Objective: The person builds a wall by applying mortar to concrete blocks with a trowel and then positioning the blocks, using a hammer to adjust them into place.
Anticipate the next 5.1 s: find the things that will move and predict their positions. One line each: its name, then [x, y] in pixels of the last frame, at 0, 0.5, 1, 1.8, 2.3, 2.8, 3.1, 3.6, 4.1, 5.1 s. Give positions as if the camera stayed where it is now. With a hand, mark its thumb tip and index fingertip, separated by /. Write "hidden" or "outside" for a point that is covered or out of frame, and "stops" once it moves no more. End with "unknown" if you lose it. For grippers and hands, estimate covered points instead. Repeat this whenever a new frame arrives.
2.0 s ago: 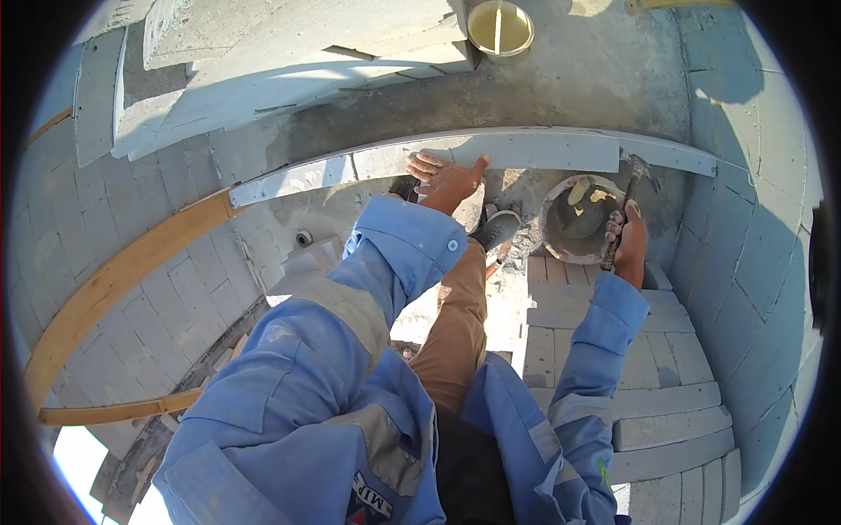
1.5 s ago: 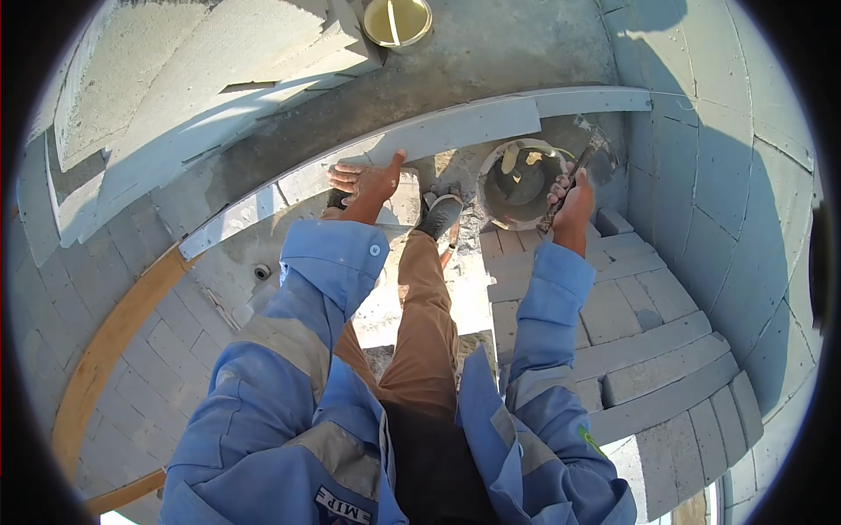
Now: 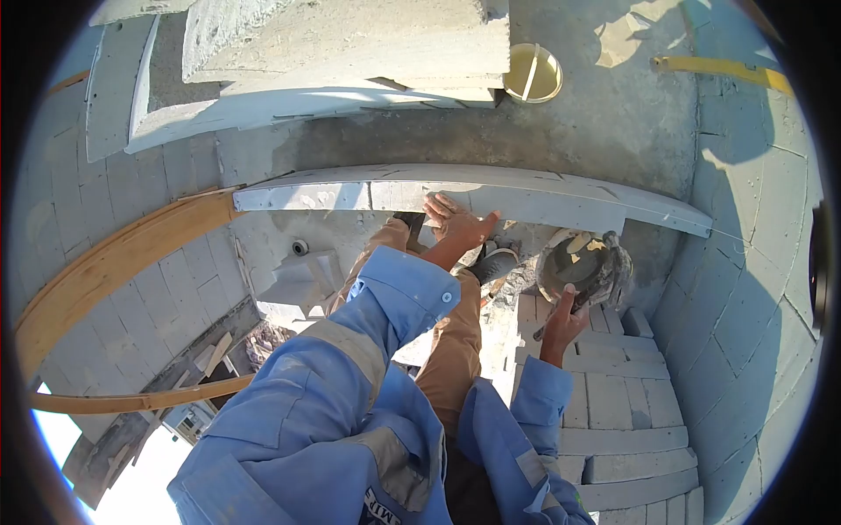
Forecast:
claw hammer: [587, 286] [452, 257] [462, 239] [597, 280] [610, 276] [638, 234] [658, 233] [633, 272] [557, 252] [578, 294]
left hand: [497, 216]/[437, 198] [424, 210]/[372, 203] [426, 210]/[374, 204] [515, 251]/[534, 219] [511, 240]/[534, 220] [511, 242]/[533, 222] unknown
right hand: [575, 288]/[567, 297] [460, 271]/[474, 271] [466, 257]/[482, 264] [605, 287]/[590, 277] [620, 269]/[605, 267] [651, 234]/[642, 247] [653, 229]/[644, 241] [628, 272]/[617, 274] [542, 264]/[536, 273] [573, 303]/[560, 304]

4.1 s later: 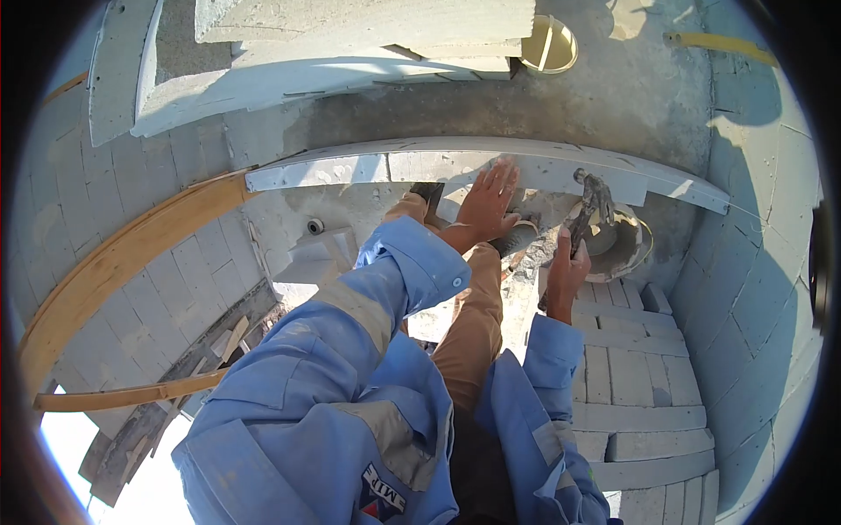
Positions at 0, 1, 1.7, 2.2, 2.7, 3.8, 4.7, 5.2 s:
claw hammer: [582, 220] [603, 265] [676, 226] [663, 219] [662, 212] [608, 222] [663, 219] [601, 212]
left hand: [515, 217]/[511, 169] [508, 192]/[443, 165] [553, 172]/[507, 157] [559, 178]/[499, 159] [567, 179]/[497, 162] [559, 178]/[510, 162] unknown
right hand: [567, 232]/[561, 241] [598, 274]/[585, 275] [674, 215]/[666, 224] [663, 212]/[655, 213] [655, 215]/[650, 216] [602, 230]/[596, 237] [664, 224]/[646, 232] [592, 224]/[587, 233]

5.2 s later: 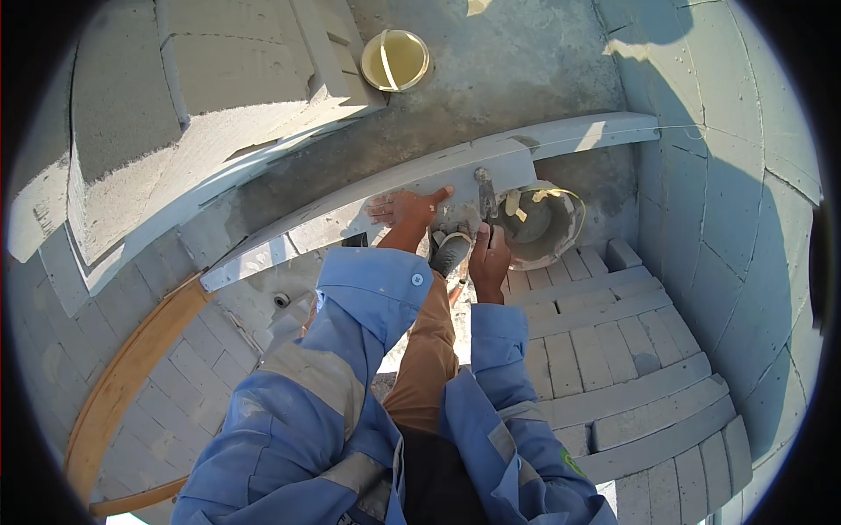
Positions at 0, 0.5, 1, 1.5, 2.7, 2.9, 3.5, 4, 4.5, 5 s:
claw hammer: [489, 210] [464, 306] hidden hidden hidden hidden hidden hidden [483, 295] [602, 193]
right hand: [480, 227]/[484, 236] [455, 304]/[452, 319] [404, 385]/[413, 385] [394, 380]/[406, 383] [383, 382]/[391, 387] [380, 380]/[388, 386] [385, 378]/[394, 388] [386, 379]/[398, 385] [468, 310]/[468, 314] [597, 199]/[587, 198]

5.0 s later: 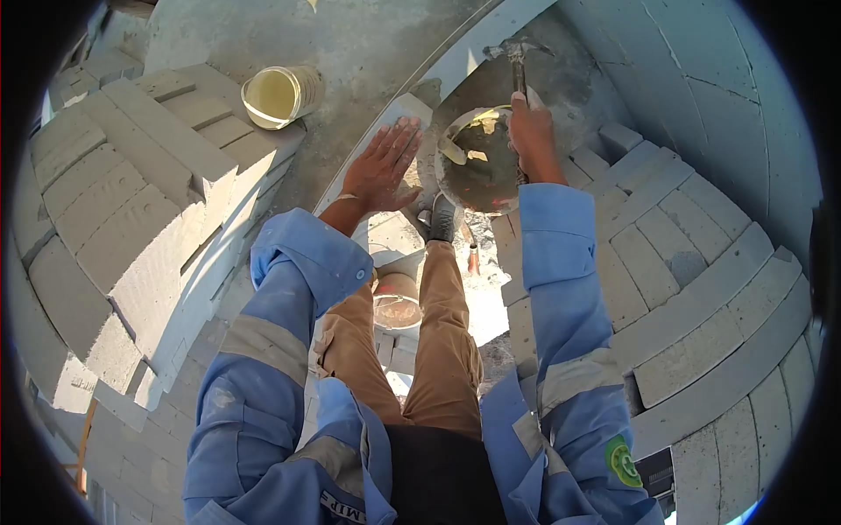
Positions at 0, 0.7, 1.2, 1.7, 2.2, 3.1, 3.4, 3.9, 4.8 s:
claw hammer: [519, 87] [462, 72] [442, 77] [408, 77] [462, 126] [387, 260] [381, 289] [279, 343] [282, 334]
right hand: [514, 98]/[509, 103] [468, 90]/[464, 92] [456, 93]/[455, 96] [429, 82]/[437, 82] [467, 124]/[468, 133] [458, 262]/[469, 277] [386, 337]/[402, 339] [263, 372]/[272, 369] [269, 359]/[276, 352]

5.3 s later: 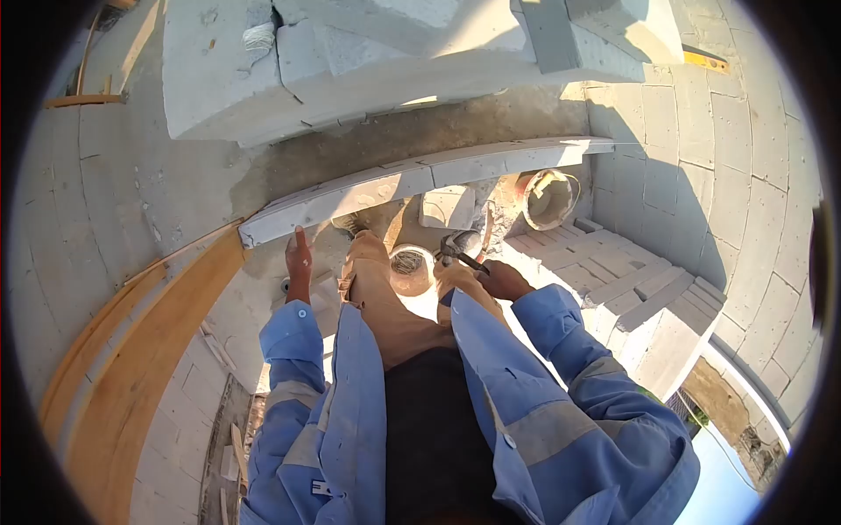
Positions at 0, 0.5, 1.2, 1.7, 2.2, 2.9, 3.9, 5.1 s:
claw hammer: [468, 260] [558, 356] [594, 370] [622, 381] [625, 357] [641, 347] [617, 355] [593, 212]
left hand: [300, 229]/[305, 235] [404, 240]/[392, 253] [360, 177]/[342, 190] [366, 164]/[352, 159] [406, 165]/[391, 163] [567, 144]/[547, 135] [631, 140]/[620, 129] [642, 144]/[639, 145]
right hand: [477, 274]/[485, 277] [545, 362]/[544, 370] [444, 378]/[443, 378] [622, 387]/[613, 379] [605, 363]/[588, 355] [629, 239]/[619, 239] [626, 354]/[612, 360] [605, 199]/[603, 202]

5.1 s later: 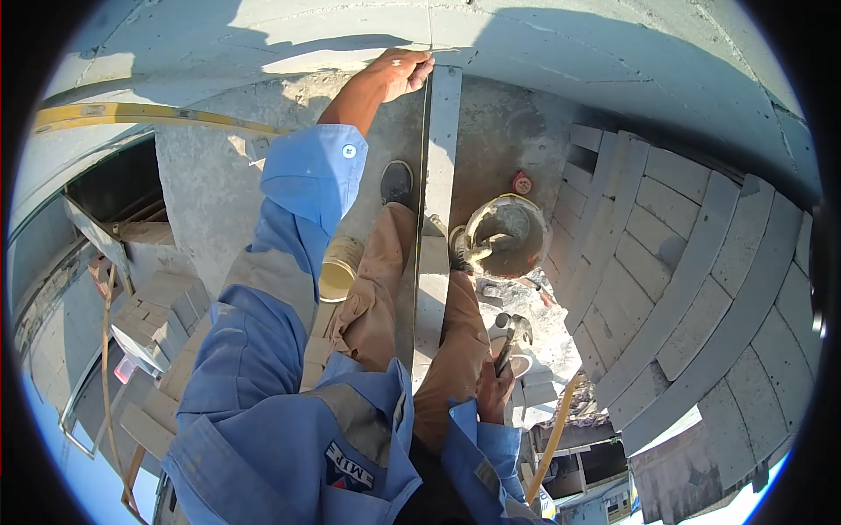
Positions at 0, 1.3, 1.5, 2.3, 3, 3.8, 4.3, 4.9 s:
claw hammer: [507, 346] [499, 289] [499, 276] [462, 128] [454, 127] [459, 114] [464, 124] [459, 110]
right hand: [488, 357]/[486, 368] [484, 296]/[488, 304] [482, 290]/[487, 299] [461, 138]/[468, 129] [463, 129]/[460, 116] [471, 131]/[462, 112] [467, 127]/[461, 110] [468, 121]/[457, 103]

